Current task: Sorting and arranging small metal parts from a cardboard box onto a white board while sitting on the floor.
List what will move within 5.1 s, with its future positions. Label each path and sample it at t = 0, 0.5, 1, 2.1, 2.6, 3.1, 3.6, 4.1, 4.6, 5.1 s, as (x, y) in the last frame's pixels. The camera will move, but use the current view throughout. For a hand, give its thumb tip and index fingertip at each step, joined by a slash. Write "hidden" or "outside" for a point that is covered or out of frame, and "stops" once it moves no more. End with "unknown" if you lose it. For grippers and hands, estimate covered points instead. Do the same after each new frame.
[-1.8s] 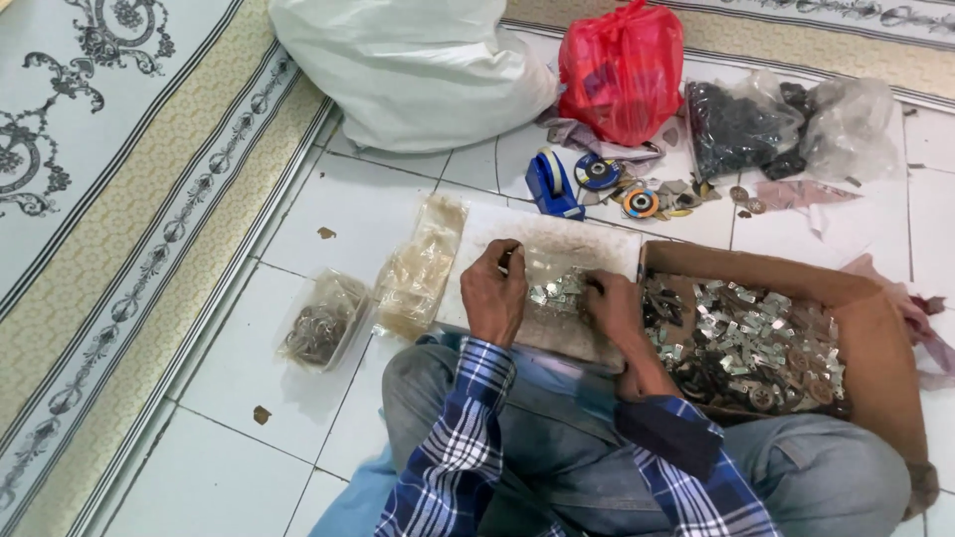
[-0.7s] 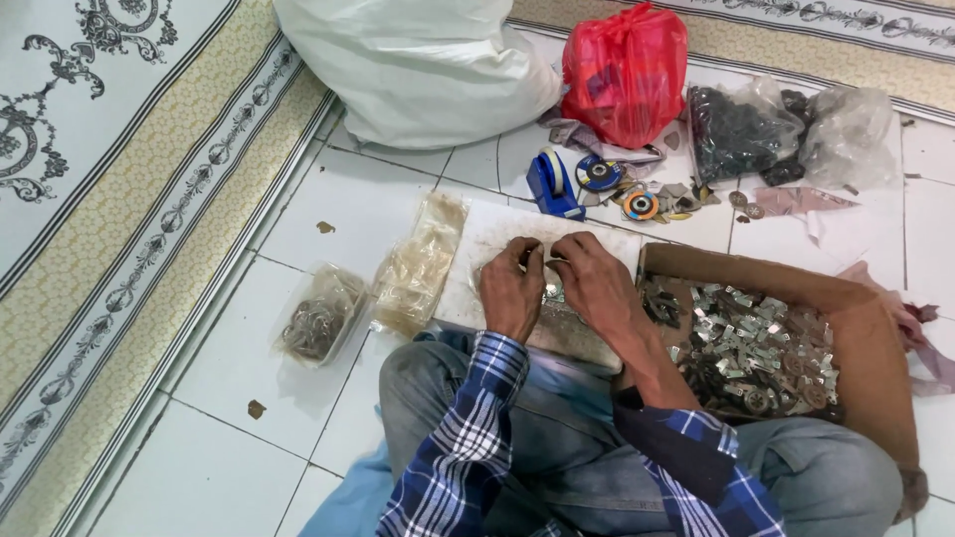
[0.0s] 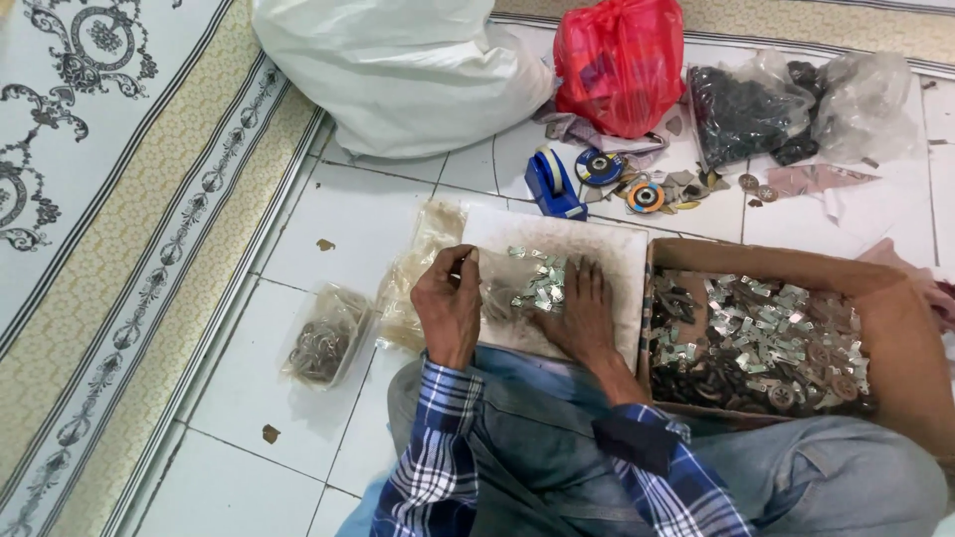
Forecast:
clear plastic bag: (504, 283) (499, 275) (542, 275) (551, 286) (550, 294) (545, 295) (506, 285) (518, 282) (537, 287) (548, 292)
bunch of small metal parts: (540, 282) (539, 286) (547, 294) (570, 320) (570, 320) (570, 320) (551, 296) (559, 288) (564, 307) (562, 319)
left hand: (471, 257)/(476, 252) (465, 258)/(472, 254) (511, 253)/(517, 248) (520, 264)/(524, 257) (530, 265)/(534, 260) (538, 265)/(543, 262) (469, 259)/(475, 253) (484, 260)/(490, 255) (506, 267)/(512, 262) (522, 266)/(528, 262)
right hand: (528, 317)/(570, 262) (507, 293)/(506, 265) (565, 300)/(568, 273) (604, 265)/(609, 244) (561, 280)/(555, 264) (560, 271)/(552, 264) (546, 328)/(585, 291) (570, 324)/(559, 295) (588, 308)/(585, 293) (575, 270)/(579, 248)

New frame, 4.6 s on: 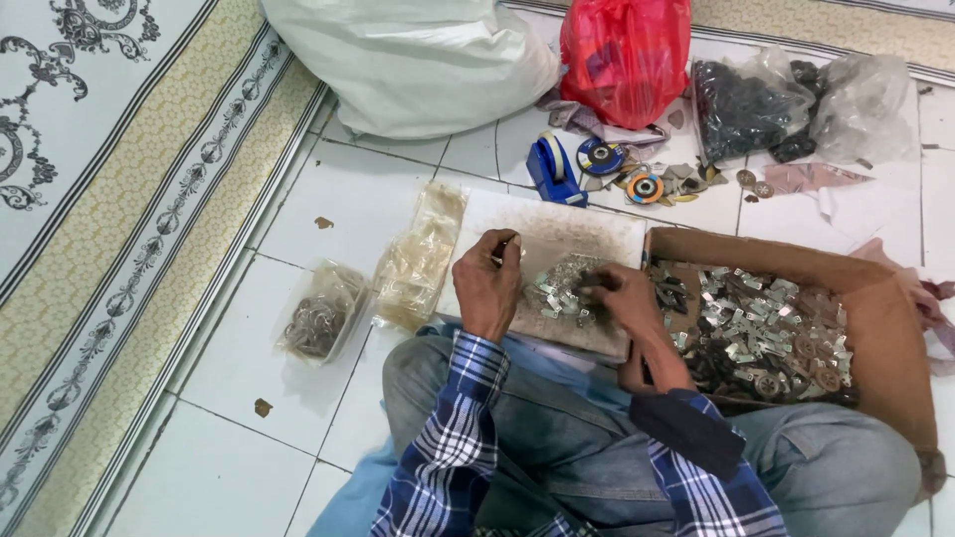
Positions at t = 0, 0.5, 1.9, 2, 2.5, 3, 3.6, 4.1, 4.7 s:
clear plastic bag: (542, 265) (552, 270) (513, 255) (506, 256) (525, 256) (527, 229) (546, 238) (544, 245) (555, 251)
bunch of small metal parts: (564, 291) (565, 297) (549, 266) (533, 274) (556, 274) (559, 271) (574, 276) (557, 275) (552, 278)
left hand: (511, 243)/(517, 240) (528, 243)/(533, 240) (474, 237)/(480, 234) (472, 241)/(477, 235) (489, 235)/(493, 230) (496, 196)/(501, 192) (514, 220)/(520, 216) (513, 231)/(518, 228) (522, 236)/(528, 232)
right hand: (588, 292)/(585, 278) (580, 249)/(585, 227) (523, 288)/(544, 237) (523, 286)/(519, 235) (548, 287)/(540, 266) (546, 296)/(538, 278) (568, 326)/(595, 284) (571, 294)/(570, 266) (557, 299)/(562, 285)

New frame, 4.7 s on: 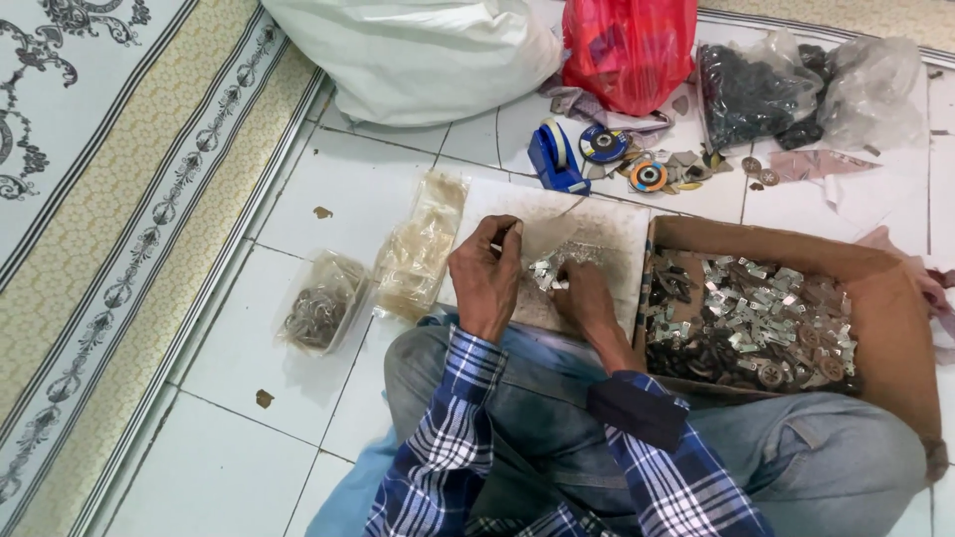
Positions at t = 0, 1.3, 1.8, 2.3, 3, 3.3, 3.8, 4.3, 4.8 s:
clear plastic bag: (548, 245) (556, 254) (522, 232) (518, 235) (542, 249) (546, 255) (540, 242) (517, 239) (514, 241)
bunch of small metal parts: (549, 270) (561, 287) (556, 270) (550, 271) (559, 280) (550, 284) (550, 284) (551, 279) (540, 273)
left hand: (514, 229)/(521, 225) (534, 223)/(537, 223) (486, 201)/(489, 202) (486, 208)/(490, 209) (506, 225)/(509, 225) (517, 227)/(521, 227) (500, 218)/(502, 218) (482, 216)/(484, 216) (480, 219)/(483, 219)
right hand: (554, 291)/(559, 277) (564, 229)/(554, 211) (558, 300)/(584, 258) (547, 287)/(545, 268) (588, 260)/(599, 248) (548, 223)/(565, 212) (574, 237)/(573, 211) (549, 289)/(549, 275) (540, 286)/(545, 274)

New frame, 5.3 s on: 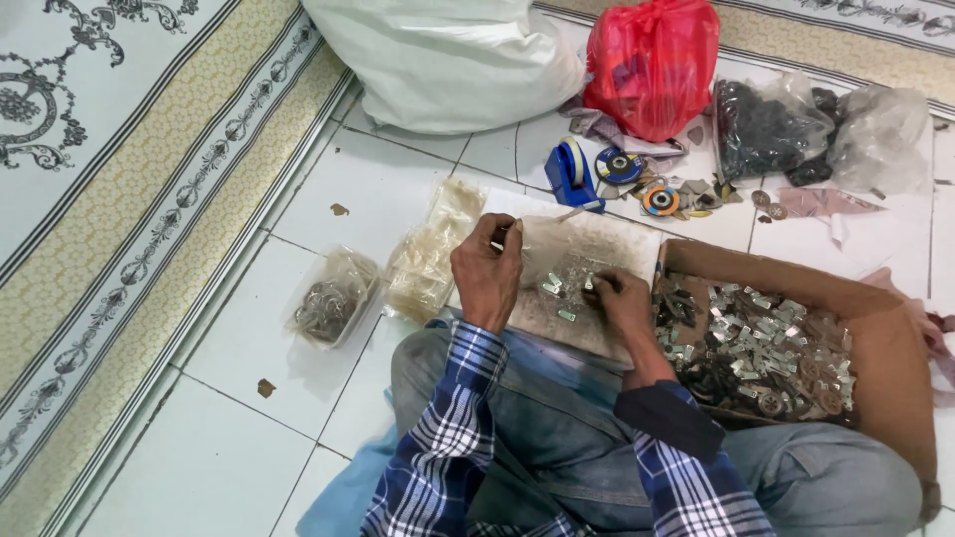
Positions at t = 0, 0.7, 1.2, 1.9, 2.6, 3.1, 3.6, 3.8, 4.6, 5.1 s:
clear plastic bag: (548, 251) (566, 256) (559, 254) (558, 254) (562, 253) (557, 250) (538, 242) (540, 243) (558, 249) (558, 266)
bunch of small metal parts: (567, 289) (567, 285) (567, 285) (567, 285) (567, 285) (559, 286) (556, 276) (562, 277) (563, 285) (568, 256)
left hand: (515, 226)/(517, 227) (538, 234)/(539, 234) (526, 228)/(529, 228) (525, 230)/(527, 229) (528, 226)/(530, 228) (526, 223)/(530, 225) (505, 216)/(510, 220) (508, 221)/(512, 223) (528, 228)/(532, 230) (530, 237)/(533, 238)
right hand: (587, 284)/(587, 276) (586, 236)/(580, 223) (570, 316)/(570, 306) (598, 310)/(581, 301) (597, 307)/(612, 291) (573, 300)/(574, 290) (559, 294)/(569, 285) (556, 288)/(568, 277) (559, 289)/(562, 284) (572, 252)/(575, 244)

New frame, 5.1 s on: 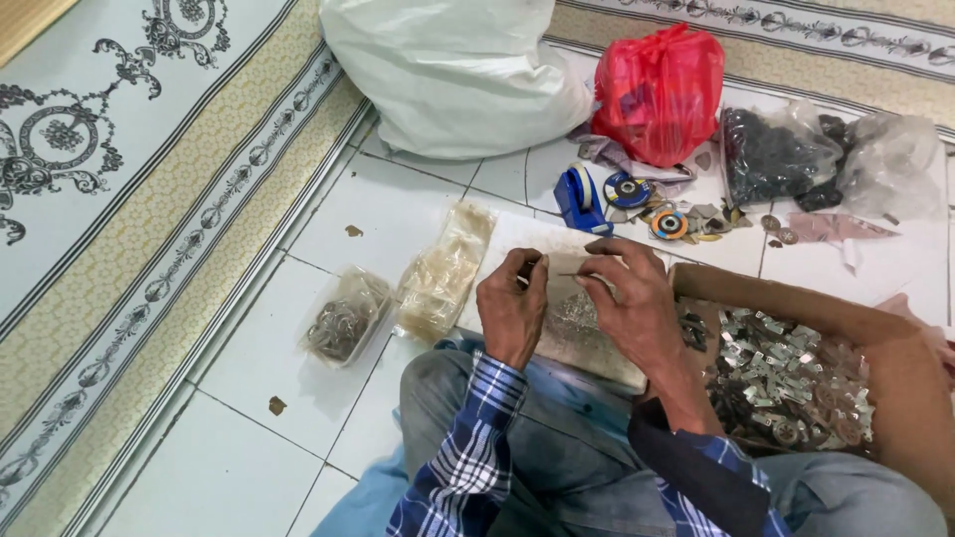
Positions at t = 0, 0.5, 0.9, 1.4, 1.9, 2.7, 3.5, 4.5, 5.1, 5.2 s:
clear plastic bag: (566, 289) (575, 275) (596, 269) (592, 304) (582, 314) (587, 314) (587, 310) (584, 298) stops
bunch of small metal parts: (575, 280) (575, 289) (596, 283) (589, 257) (584, 267) stops
left hand: (538, 261)/(542, 262) (566, 235)/(571, 229) (575, 236)/(575, 233) (583, 367)/(566, 331) (561, 371)/(565, 368) (561, 376)/(556, 355) (565, 368)/(572, 350) (564, 341)/(561, 341) (560, 338)/(552, 331) (573, 338)/(566, 317)
right hand: (579, 276)/(582, 269) (594, 241)/(591, 243) (625, 214)/(618, 217) (625, 378)/(614, 356) (596, 384)/(603, 367) (618, 371)/(624, 350) (618, 375)/(616, 340) (612, 343)/(616, 343) (607, 338)/(611, 339) (610, 336)/(612, 336)

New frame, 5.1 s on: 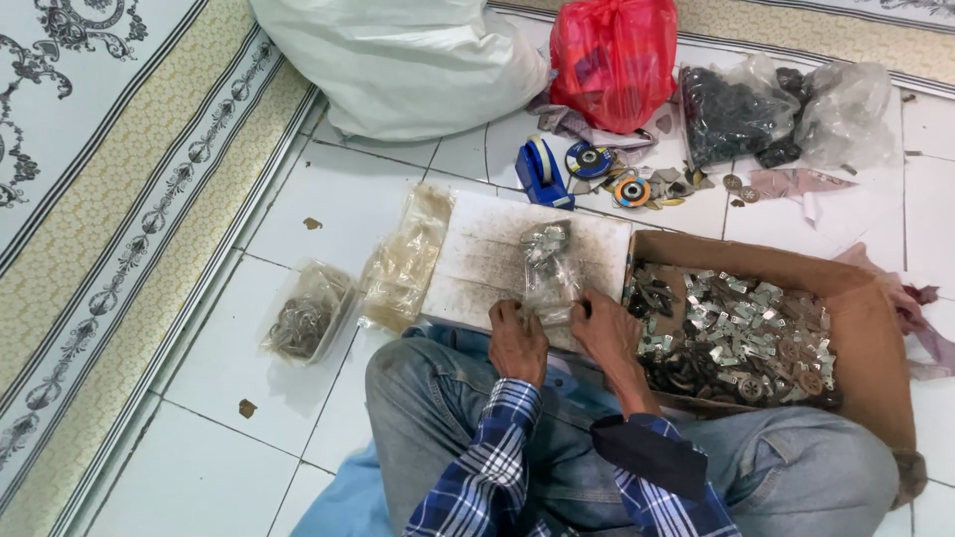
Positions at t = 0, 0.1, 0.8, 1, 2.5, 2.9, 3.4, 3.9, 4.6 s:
left hand: (530, 313)/(521, 307) (541, 312)/(534, 292) (563, 331)/(556, 297) (564, 329)/(556, 298) (611, 345)/(566, 300) (616, 350)/(564, 301) stops
right hand: (578, 308)/(582, 309) (580, 307)/(583, 306) (562, 282)/(584, 304) (559, 284)/(583, 304) (573, 189)/(572, 189) (573, 189)/(573, 193) (586, 201)/(589, 207) (577, 202)/(581, 209) (575, 211)/(595, 220)

